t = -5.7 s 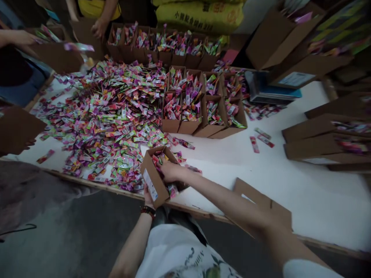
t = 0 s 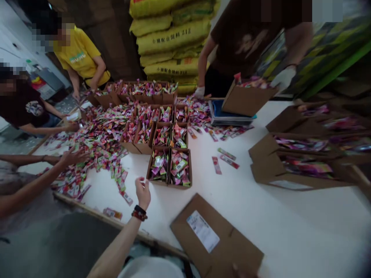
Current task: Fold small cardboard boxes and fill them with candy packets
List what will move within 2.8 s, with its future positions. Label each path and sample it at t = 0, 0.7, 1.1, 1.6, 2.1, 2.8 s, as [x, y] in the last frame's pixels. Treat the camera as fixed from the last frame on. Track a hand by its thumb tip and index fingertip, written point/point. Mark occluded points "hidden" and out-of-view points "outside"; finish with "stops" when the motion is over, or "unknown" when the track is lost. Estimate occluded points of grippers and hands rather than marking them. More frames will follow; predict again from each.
folding cardboard box with white label: hidden [147, 213] [129, 203] [141, 192] [136, 201] [143, 197]
left hand: [148, 181]/[148, 178] [121, 206]/[122, 206] unknown

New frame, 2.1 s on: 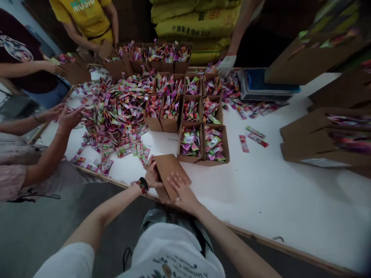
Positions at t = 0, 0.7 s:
folding cardboard box with white label: [171, 176] [178, 173]
left hand: [167, 188]/[157, 162] [176, 191]/[190, 169]
right hand: [172, 198]/[170, 177] [187, 200]/[184, 180]

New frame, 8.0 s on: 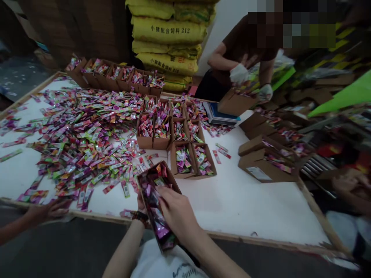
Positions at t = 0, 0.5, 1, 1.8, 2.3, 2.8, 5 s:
folding cardboard box with white label: [161, 205] [209, 218] [183, 204] [182, 200] [179, 204] [180, 200] hidden
small bunch of candy packets: hidden hidden hidden [137, 180] [180, 188] [180, 194] hidden
right hand: [162, 197]/[154, 185] [224, 217]/[216, 206] [194, 201]/[189, 192] [135, 174]/[137, 170] [183, 196]/[183, 183] [181, 203]/[174, 190] [228, 124]/[234, 127]

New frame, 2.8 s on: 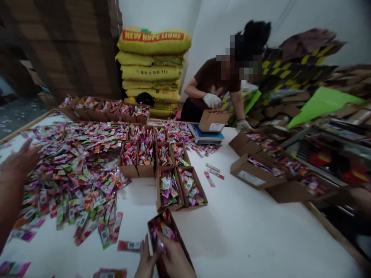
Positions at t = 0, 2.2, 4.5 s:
folding cardboard box with white label: [168, 243] hidden [151, 230]
handful of pink and purple candy packets: hidden [218, 148] [136, 186]
left hand: [157, 248]/[148, 234] [159, 171]/[159, 169] [108, 266]/[102, 252]
right hand: [166, 249]/[158, 231] [214, 144]/[220, 146] [141, 186]/[139, 177]

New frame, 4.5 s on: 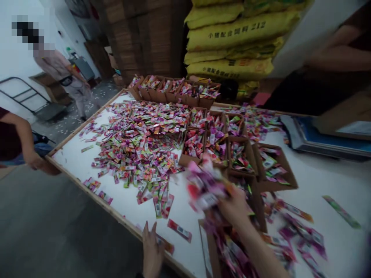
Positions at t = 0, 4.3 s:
small heap of candy packets: [293, 232] [310, 273]
left hand: [161, 237]/[155, 221] [226, 246]/[221, 243]
right hand: [213, 190]/[209, 176] [306, 275]/[305, 251]

